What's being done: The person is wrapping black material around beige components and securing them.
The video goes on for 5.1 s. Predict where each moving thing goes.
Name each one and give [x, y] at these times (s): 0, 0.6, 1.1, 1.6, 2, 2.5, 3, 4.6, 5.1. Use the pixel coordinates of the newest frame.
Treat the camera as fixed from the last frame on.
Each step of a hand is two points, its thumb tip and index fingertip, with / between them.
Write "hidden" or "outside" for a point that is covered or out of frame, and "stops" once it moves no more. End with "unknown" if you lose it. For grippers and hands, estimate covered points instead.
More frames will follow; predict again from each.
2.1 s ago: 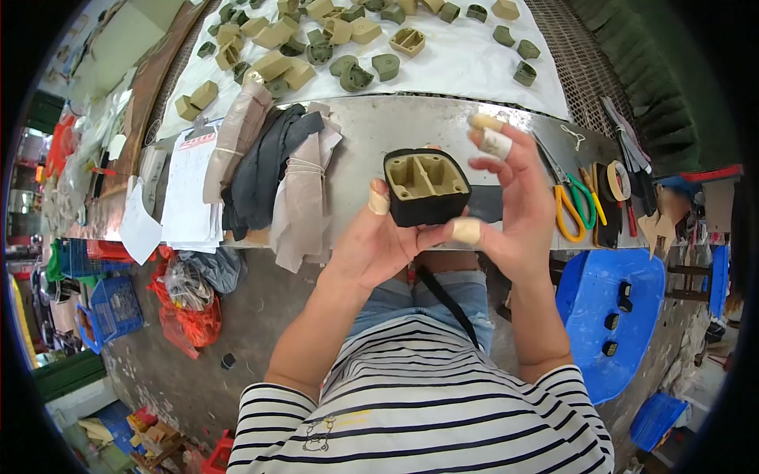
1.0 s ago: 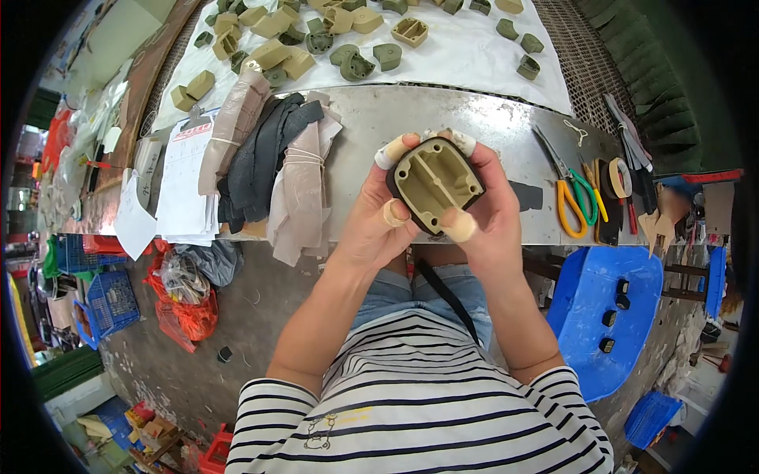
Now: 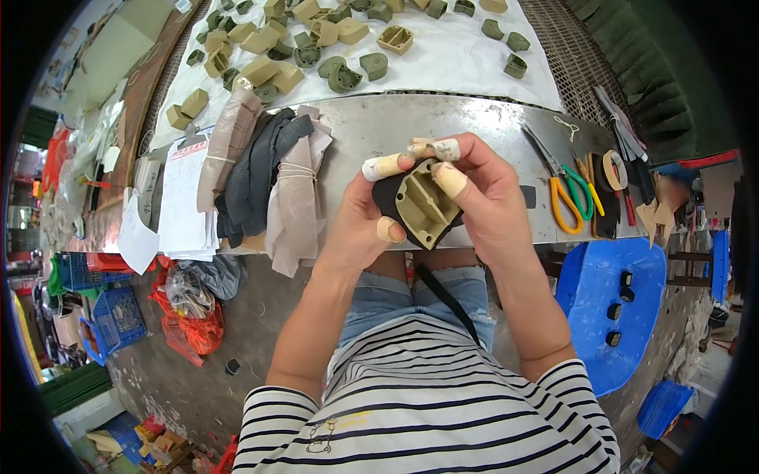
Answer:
beige block heel wrapped in black: [420, 203] [410, 175] [422, 233] [418, 226] [415, 222] [407, 214] [403, 196] [433, 159] [438, 166]
left hand: [396, 236]/[404, 154] [381, 189]/[398, 132] [398, 164]/[439, 200] [389, 153]/[432, 198] [382, 146]/[428, 187] [373, 134]/[426, 162] [358, 140]/[411, 148] [432, 180]/[407, 121] [427, 184]/[407, 128]
right hand: [441, 173]/[428, 153] [437, 182]/[440, 137] [420, 187]/[415, 187] [428, 210]/[414, 186] [439, 200]/[413, 173] [438, 209]/[413, 156] [421, 216]/[415, 154] [461, 175]/[459, 129] [465, 163]/[459, 139]

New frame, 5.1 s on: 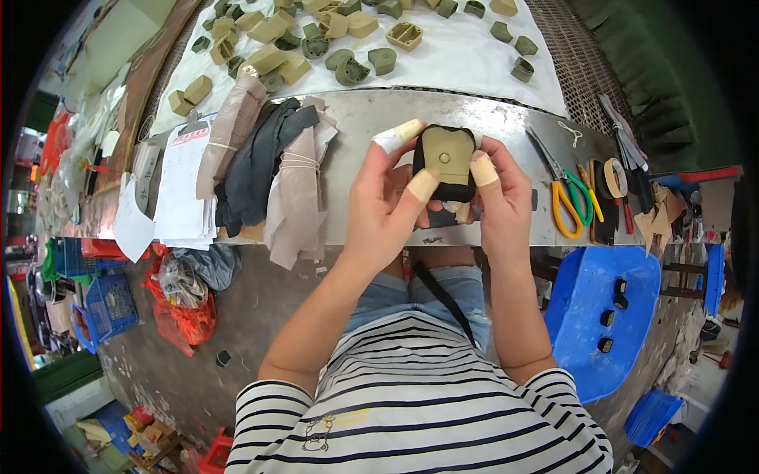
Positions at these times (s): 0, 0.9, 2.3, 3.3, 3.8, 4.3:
beige block heel wrapped in black: [446, 162] [446, 204] [450, 208] hidden hidden hidden
black material strip: [444, 216] [444, 216] [444, 216] [440, 202] [403, 150] [377, 161]
left hand: [435, 179]/[417, 123] [422, 239]/[437, 160] [452, 214]/[437, 165] [402, 227]/[406, 212] [448, 176]/[460, 172] [375, 167]/[403, 154]
right hand: [472, 161]/[466, 137] [466, 169]/[442, 167] [470, 217]/[464, 173] [456, 205]/[456, 189] [425, 157]/[421, 128] [420, 50]/[398, 24]

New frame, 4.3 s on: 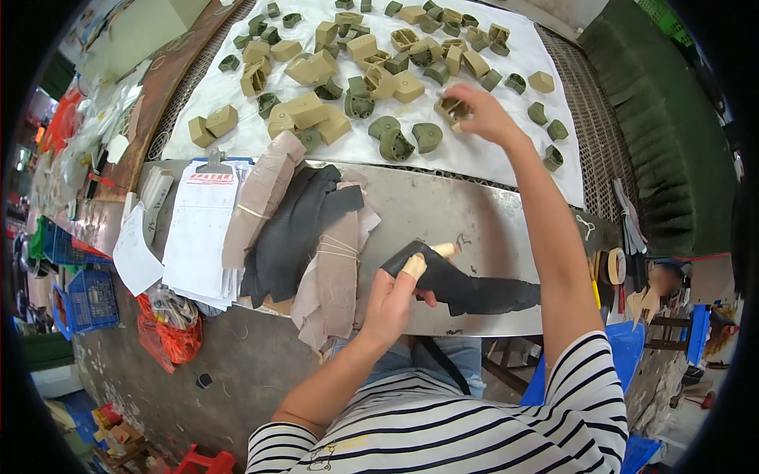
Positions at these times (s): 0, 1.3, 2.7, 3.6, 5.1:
beige plastic block heel: [452, 110] [506, 348] [513, 312] [470, 312] [493, 299]
black material strip: [425, 267] [461, 298] [510, 289] [459, 300] [509, 290]
left hand: [420, 269]/[443, 252] [441, 297]/[472, 261] [474, 319]/[473, 286] [472, 356]/[469, 260] [476, 318]/[482, 247]
right hand: [461, 126]/[444, 93] [496, 357]/[535, 341] [500, 315]/[538, 300] [522, 295]/[488, 274] [513, 323]/[532, 300]

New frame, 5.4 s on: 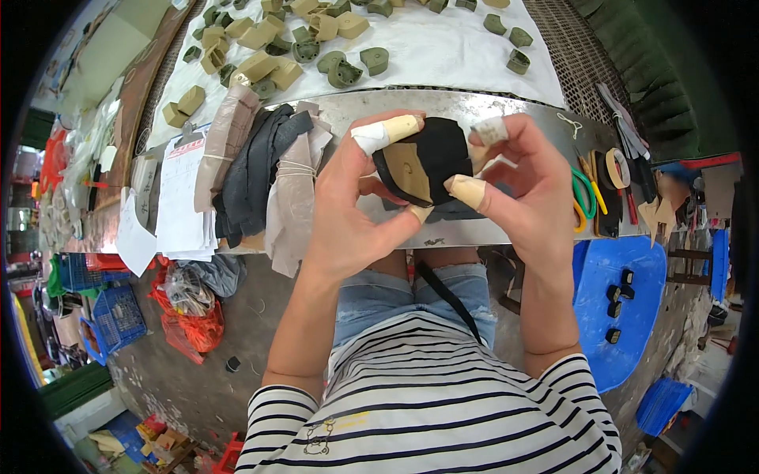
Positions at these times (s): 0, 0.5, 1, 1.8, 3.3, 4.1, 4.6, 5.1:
beige plastic block heel: [422, 162] [421, 156] [425, 161] [427, 174] [411, 159] [429, 225] [428, 225] [415, 220]
black material strip: [441, 154] [416, 157] [423, 190] [398, 186] [399, 160] [405, 224] [399, 222] [384, 222]
left hand: [423, 200]/[413, 123] [406, 170]/[413, 133] [385, 168]/[415, 133] [408, 207]/[396, 131] [420, 191]/[401, 117] [388, 167]/[443, 193] [382, 164]/[441, 196] [356, 159]/[425, 178]
right hand: [459, 182]/[473, 154] [447, 194]/[465, 164] [450, 190]/[465, 133] [430, 185]/[432, 134] [440, 178]/[461, 121] [432, 175]/[421, 181] [446, 184]/[425, 166] [446, 197]/[419, 164]

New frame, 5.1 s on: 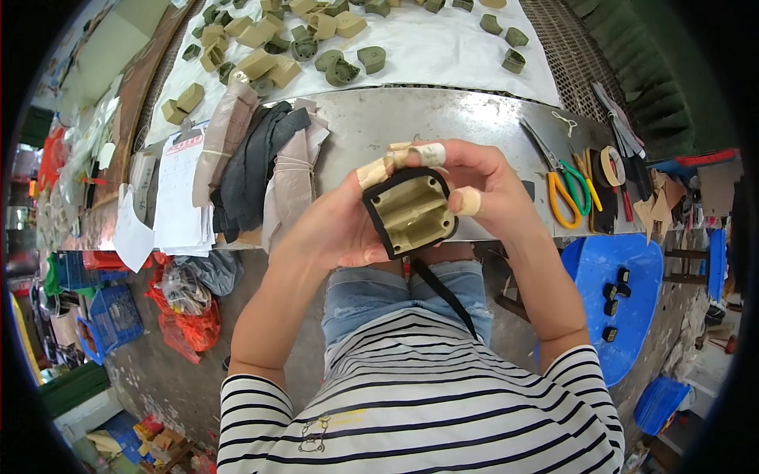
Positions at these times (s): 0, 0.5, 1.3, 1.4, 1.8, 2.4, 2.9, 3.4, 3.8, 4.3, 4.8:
beige plastic block heel: [410, 212] [410, 204] [405, 186] [407, 185] [410, 190] [420, 155] [425, 153] [429, 166] [434, 207] [424, 183] [423, 175]
black material strip: [379, 213] [379, 212] [378, 201] [384, 203] [395, 177] [393, 160] [402, 160] [405, 175] [407, 204] [399, 190] [401, 193]
left hand: [353, 152]/[420, 171] [357, 152]/[417, 158] [354, 147]/[419, 153] [358, 148]/[422, 155] [376, 167]/[411, 169] [426, 187]/[397, 120] [409, 167]/[398, 115] [431, 203]/[409, 133] [415, 239]/[426, 161] [423, 217]/[406, 145] [425, 213]/[397, 149]
right hand: [440, 188]/[413, 157] [436, 181]/[416, 147] [423, 204]/[418, 147] [426, 190]/[423, 145] [415, 175]/[406, 144] [442, 177]/[451, 127] [454, 159]/[454, 123] [437, 186]/[434, 155] [450, 170]/[427, 164] [460, 148]/[428, 140] [467, 148]/[435, 137]

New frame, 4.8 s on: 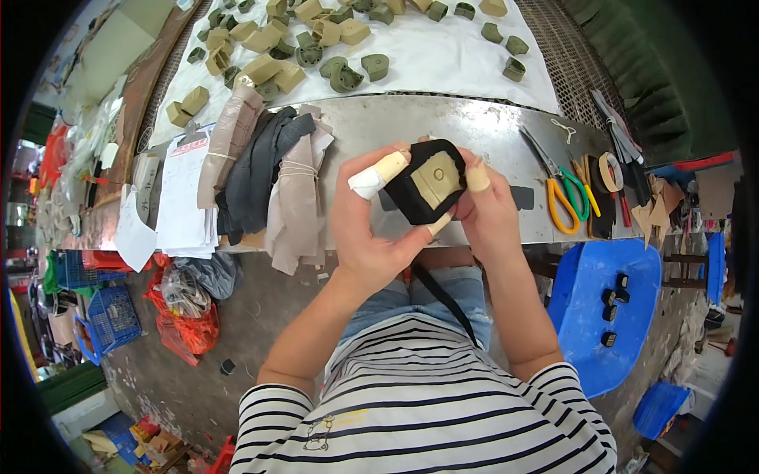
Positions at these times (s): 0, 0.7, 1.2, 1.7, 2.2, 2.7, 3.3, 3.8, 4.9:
beige plastic block heel: [427, 180] [577, 262] [561, 328] [565, 320] [565, 320] [565, 320] hidden hidden hidden
black material strip: [406, 197] [580, 254] [559, 325] [565, 319] [565, 319] [565, 319] hidden hidden hidden
black material strip: [522, 198] [522, 198] [522, 198] [522, 198] [522, 198] [522, 198] [522, 198] [522, 198] [427, 195]
beige plastic block heel: hidden hidden hidden hidden hidden hidden outside [454, 70] [462, 118]
left hand: [427, 218]/[400, 154] [499, 259]/[502, 208] [506, 293]/[519, 275] [554, 239]/[584, 213] [554, 248]/[578, 214] [564, 260]/[585, 232] [387, 205]/[381, 171] [385, 197]/[383, 172] [416, 184]/[431, 190]
right hand: [469, 155]/[437, 143] [538, 264]/[553, 234] [550, 326]/[555, 325] [594, 320]/[610, 317] [604, 294]/[615, 293] [674, 247]/[675, 235] [418, 8]/outside [471, 68]/[472, 58] [449, 182]/[449, 153]

